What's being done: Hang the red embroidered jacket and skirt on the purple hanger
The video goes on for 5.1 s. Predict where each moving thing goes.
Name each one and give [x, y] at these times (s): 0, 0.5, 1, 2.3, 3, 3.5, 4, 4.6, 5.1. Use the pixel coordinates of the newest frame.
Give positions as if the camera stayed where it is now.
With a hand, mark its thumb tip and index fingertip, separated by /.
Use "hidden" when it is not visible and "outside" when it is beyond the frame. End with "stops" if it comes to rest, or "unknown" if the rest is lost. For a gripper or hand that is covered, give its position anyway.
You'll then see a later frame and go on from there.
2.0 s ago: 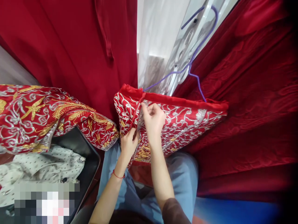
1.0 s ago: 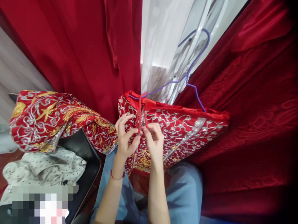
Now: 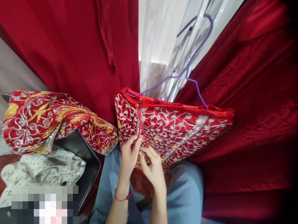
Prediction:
red embroidered skirt: [165, 132] [165, 131] [162, 134] [165, 134] [166, 135] [162, 140] [161, 139] [157, 138] [159, 139]
left hand: [140, 139]/[142, 137] [134, 118]/[139, 120] [134, 91]/[125, 87] [138, 112]/[139, 110] [138, 116]/[142, 119] [135, 114]/[130, 113] [137, 119]/[136, 119] stops
right hand: [142, 153]/[137, 149] [147, 150]/[144, 149] [214, 106]/[221, 105] [137, 123]/[138, 118] [133, 129]/[131, 131] [144, 126]/[143, 123] [140, 105]/[134, 101] [136, 101]/[135, 102] [139, 106]/[136, 109]

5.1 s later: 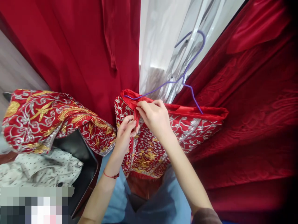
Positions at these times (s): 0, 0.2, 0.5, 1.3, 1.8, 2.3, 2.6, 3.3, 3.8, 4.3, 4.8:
red embroidered skirt: [157, 139] [157, 142] [159, 146] [156, 137] [159, 137] [152, 137] [152, 142] [155, 140] [156, 143] [159, 142] [153, 136]
left hand: [137, 121]/[136, 121] [136, 121]/[135, 122] [132, 120]/[132, 115] [132, 105]/[134, 107] [137, 101]/[136, 99] [137, 105]/[138, 104] [137, 107]/[138, 105] [122, 104]/[125, 106] [140, 117]/[139, 118] [148, 122]/[144, 121] [130, 99]/[130, 101]
right hand: [139, 108]/[136, 110] [137, 114]/[136, 117] [139, 122]/[136, 121] [160, 112]/[157, 114] [147, 105]/[148, 96] [144, 106]/[143, 109] [141, 107]/[141, 105] [154, 111]/[153, 119] [146, 107]/[137, 108] [143, 117]/[139, 115] [156, 108]/[154, 107]

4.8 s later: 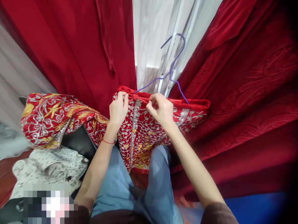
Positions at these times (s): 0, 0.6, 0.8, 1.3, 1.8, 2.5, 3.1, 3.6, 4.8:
red embroidered skirt: [149, 128] [151, 132] [152, 132] [151, 130] [152, 130] [159, 128] [154, 133] [146, 144] [159, 136]
red and gold embroidered jacket: [61, 118] [61, 118] [61, 118] [61, 118] [61, 118] [61, 118] [61, 118] [63, 121] [122, 145]
left hand: [128, 96]/[128, 98] [123, 99]/[122, 102] [127, 98]/[125, 100] [122, 97]/[117, 97] [126, 97]/[123, 90] [131, 92]/[130, 91] [130, 100]/[128, 93] [66, 127]/[81, 132] [127, 157]/[118, 139]
right hand: [150, 102]/[148, 102] [156, 106]/[155, 106] [154, 106]/[154, 106] [155, 103]/[154, 102] [175, 106]/[176, 101] [206, 103]/[209, 107] [203, 99]/[202, 108] [173, 117]/[182, 100] [132, 154]/[132, 151]

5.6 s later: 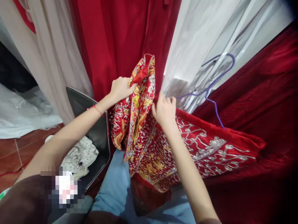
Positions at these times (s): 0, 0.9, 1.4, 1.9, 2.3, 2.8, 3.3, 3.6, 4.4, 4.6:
red embroidered skirt: [179, 152] [168, 150] [162, 152] stops
red and gold embroidered jacket: [134, 109] [127, 130] [123, 131] [119, 142] [119, 144] [122, 120] [124, 119] [123, 127] [125, 128] [125, 129]
purple hanger: [207, 91] [207, 91] [207, 91] [207, 91] [207, 91] [207, 91] [204, 90] [203, 89] [198, 89] [198, 88]
left hand: [135, 86]/[131, 89] [158, 112]/[158, 111] [171, 106]/[172, 104] [188, 116]/[175, 115] [184, 110]/[173, 113] [142, 95]/[132, 96] [146, 93]/[135, 96] [150, 98]/[142, 92] [144, 92]/[134, 89] [142, 91]/[138, 91]
right hand: [153, 102]/[154, 95] [149, 117]/[152, 110] [206, 113]/[202, 117] [187, 113]/[185, 121] [193, 122]/[190, 124] [197, 121]/[192, 122] [216, 92]/[206, 104] [207, 93]/[196, 101] [202, 93]/[196, 99] [202, 93]/[196, 99]

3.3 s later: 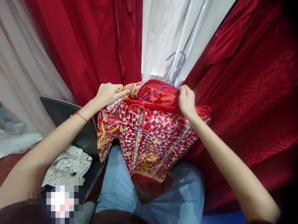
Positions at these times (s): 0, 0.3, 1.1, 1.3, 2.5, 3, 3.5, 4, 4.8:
red and gold embroidered jacket: [112, 118] [112, 127] [115, 129] [115, 130] [112, 134] [110, 99] [114, 124] [110, 125] [111, 131]
left hand: [128, 91]/[118, 95] [132, 95]/[124, 90] [126, 91]/[117, 90] [124, 90]/[121, 91] unknown
right hand: [181, 82]/[177, 93] [176, 84]/[171, 93] [172, 84]/[170, 91] [172, 84]/[170, 91] [170, 86]/[169, 94] stops

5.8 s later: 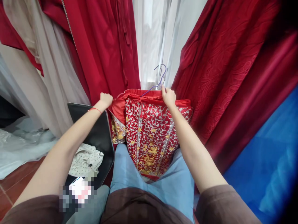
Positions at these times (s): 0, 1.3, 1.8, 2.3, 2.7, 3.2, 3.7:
red and gold embroidered jacket: [119, 118] [128, 118] [128, 120] [123, 120] [127, 121] [126, 122] [128, 125]
right hand: [162, 86]/[162, 92] [162, 86]/[161, 94] [166, 89]/[168, 94] [166, 97]/[167, 97] [176, 85]/[177, 87] [167, 97]/[168, 100] unknown

